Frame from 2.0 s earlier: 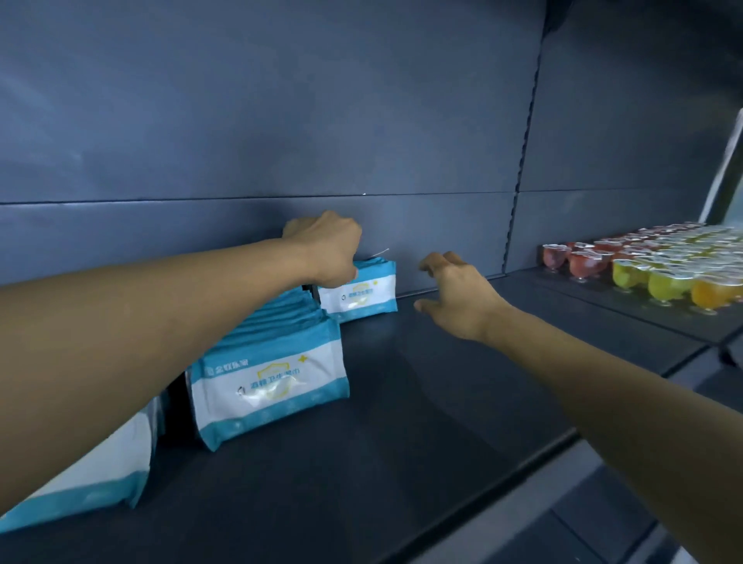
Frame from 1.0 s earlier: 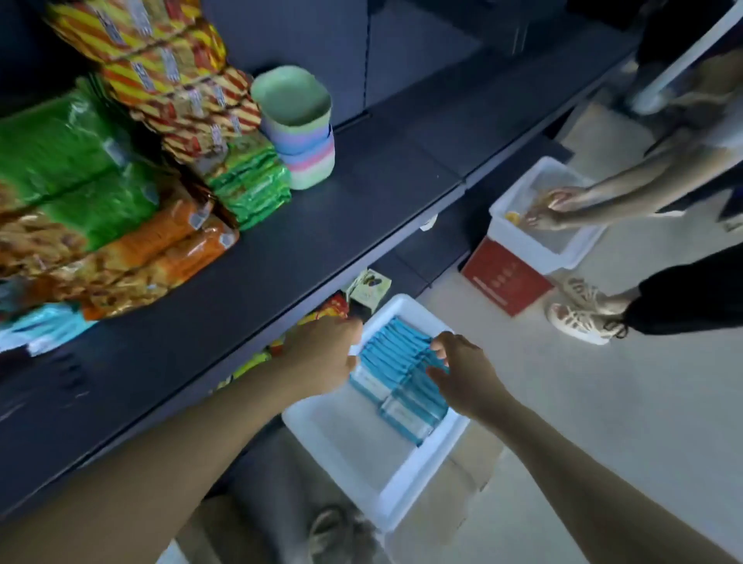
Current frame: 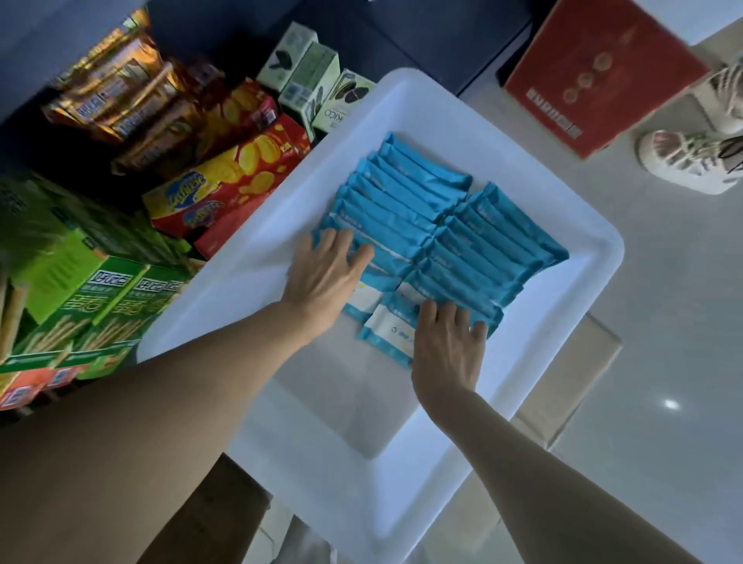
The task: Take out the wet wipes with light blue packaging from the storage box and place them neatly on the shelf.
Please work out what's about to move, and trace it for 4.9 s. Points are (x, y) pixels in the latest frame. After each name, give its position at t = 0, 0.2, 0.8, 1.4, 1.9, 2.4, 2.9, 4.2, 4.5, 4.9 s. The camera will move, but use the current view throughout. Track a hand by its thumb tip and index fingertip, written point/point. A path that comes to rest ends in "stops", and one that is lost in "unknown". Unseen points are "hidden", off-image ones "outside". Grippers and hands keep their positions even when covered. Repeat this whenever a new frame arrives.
right hand: (425, 361)/(428, 323) (429, 343)/(432, 326) unknown

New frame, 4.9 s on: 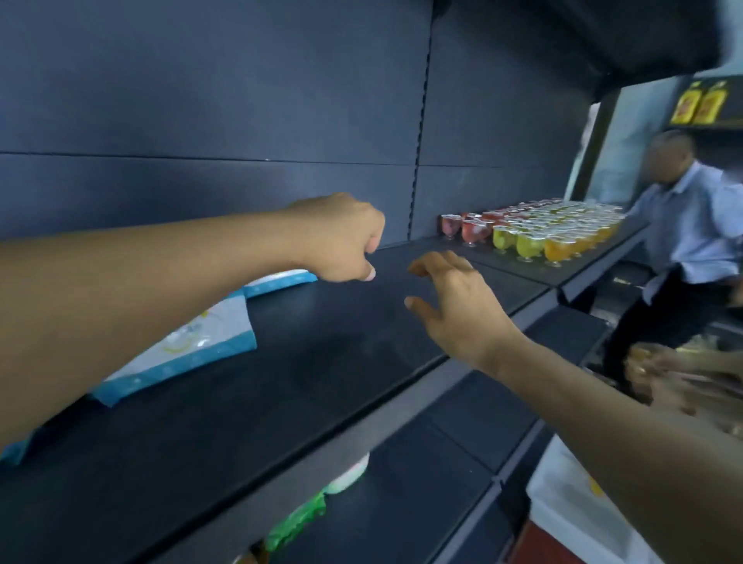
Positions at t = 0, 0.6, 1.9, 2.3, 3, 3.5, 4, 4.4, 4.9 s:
light blue wet wipes pack: hidden outside outside outside outside (382, 335) (288, 268) (281, 270) (269, 256)
light blue wet wipes pack: hidden outside outside outside outside (648, 328) (416, 257) (368, 262) (287, 269)
left hand: (374, 272)/(369, 250) outside outside outside (453, 555)/(448, 537) (364, 301)/(367, 279) (283, 252)/(287, 251) (285, 258)/(271, 241) (244, 245)/(248, 234)
right hand: (407, 293)/(412, 263) outside outside outside (637, 512)/(643, 511) (553, 296)/(563, 298) (415, 255)/(426, 257) (377, 269)/(380, 267) (304, 261)/(291, 253)

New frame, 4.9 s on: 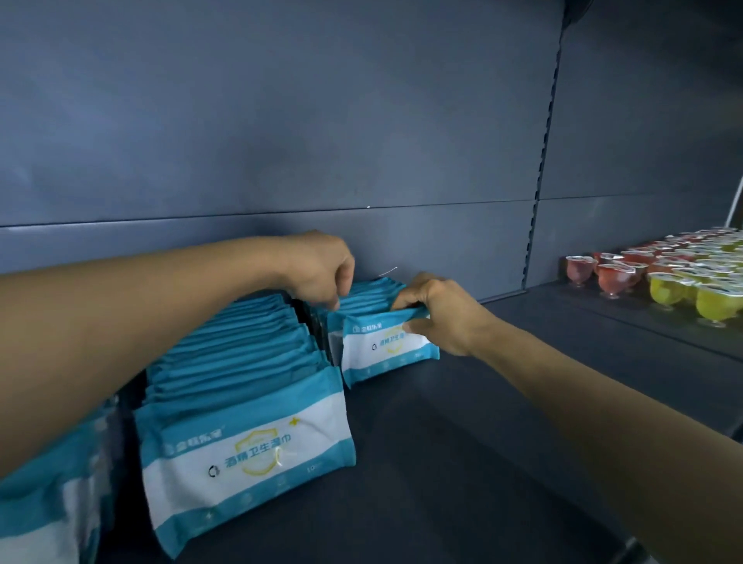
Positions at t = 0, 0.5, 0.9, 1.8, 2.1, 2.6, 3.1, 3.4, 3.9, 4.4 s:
light blue wet wipes pack: (390, 343) (389, 340) (385, 340) (406, 372) (416, 386) stops
left hand: (339, 308)/(345, 295) (364, 325)/(339, 317) (344, 313)/(335, 313) (616, 483)/(575, 416) outside outside outside outside outside outside
right hand: (406, 325)/(391, 315) (424, 338)/(430, 304) (433, 313)/(437, 315) (681, 544)/(661, 453) outside outside outside outside outside outside

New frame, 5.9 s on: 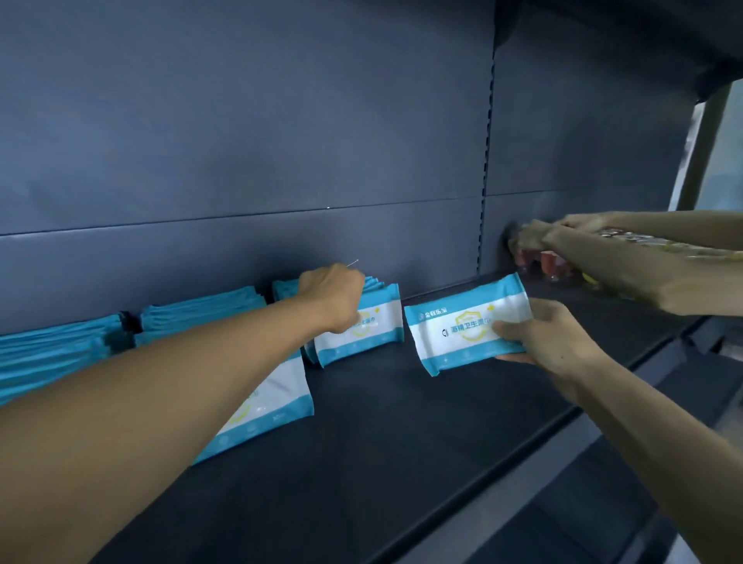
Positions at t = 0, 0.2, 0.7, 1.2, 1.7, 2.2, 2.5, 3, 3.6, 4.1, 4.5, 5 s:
light blue wet wipes pack: (469, 324) (452, 330) (391, 338) (362, 328) stops
left hand: (355, 311)/(349, 298) (344, 330)/(338, 298) (329, 318)/(323, 300) (306, 300)/(310, 296) (321, 320)/(317, 301) (345, 303)/(341, 276) (515, 454)/(501, 432) outside outside outside outside outside
right hand: (491, 325)/(484, 317) (474, 327)/(467, 320) (412, 340)/(404, 322) (382, 317)/(389, 297) (382, 322)/(395, 304) (430, 327)/(439, 292) (571, 489)/(560, 436) outside outside outside outside outside

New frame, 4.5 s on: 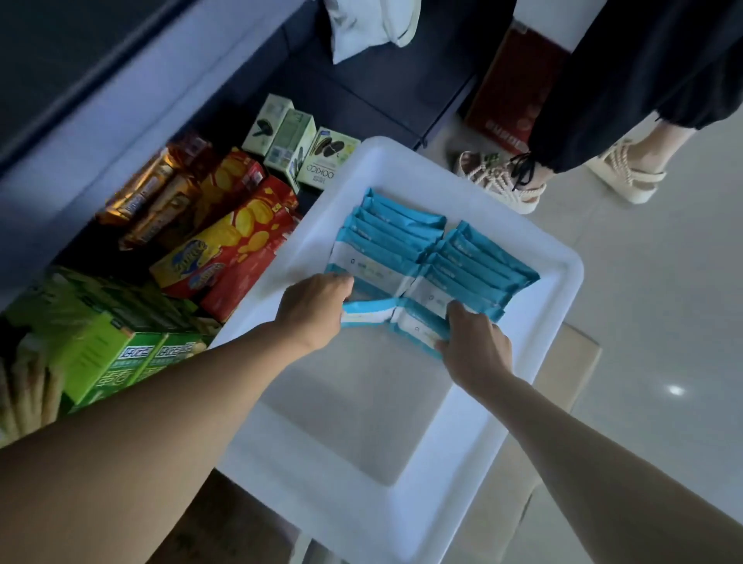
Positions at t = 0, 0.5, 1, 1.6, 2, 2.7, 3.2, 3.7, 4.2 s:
light blue wet wipes pack: (427, 331) (654, 77) hidden hidden hidden hidden hidden hidden hidden
left hand: (339, 305)/(340, 298) (65, 52)/(116, 40) unknown
right hand: (447, 331)/(453, 319) (714, 50)/outside unknown

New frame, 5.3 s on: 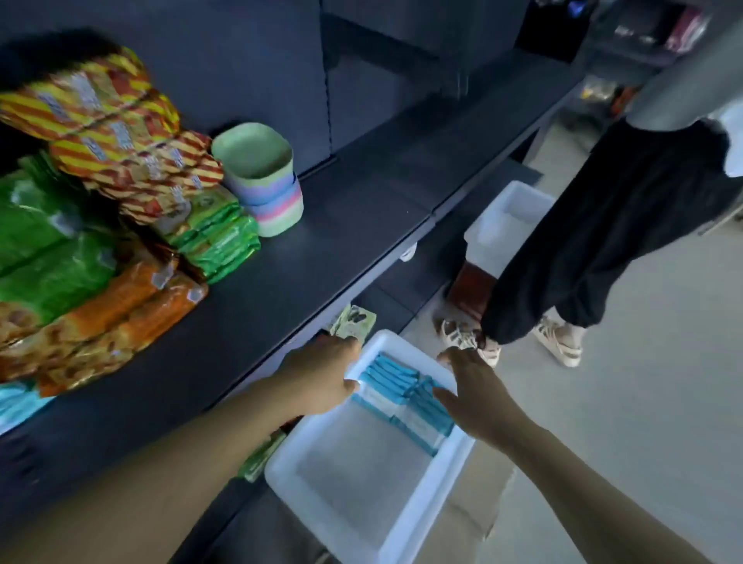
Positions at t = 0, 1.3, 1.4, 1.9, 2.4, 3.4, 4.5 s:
light blue wet wipes pack: (375, 401) (376, 417) (371, 416) (337, 371) (246, 168) outside hidden
light blue wet wipes pack: (418, 430) (412, 434) (414, 432) (423, 346) (463, 61) outside outside
left hand: (359, 379)/(356, 355) (370, 413)/(375, 400) (370, 414)/(372, 398) (336, 361)/(331, 339) (246, 139)/(236, 119) outside outside
right hand: (433, 385)/(436, 354) (424, 441)/(429, 429) (423, 437)/(427, 426) (435, 347)/(439, 328) (461, 82)/(484, 48) outside outside

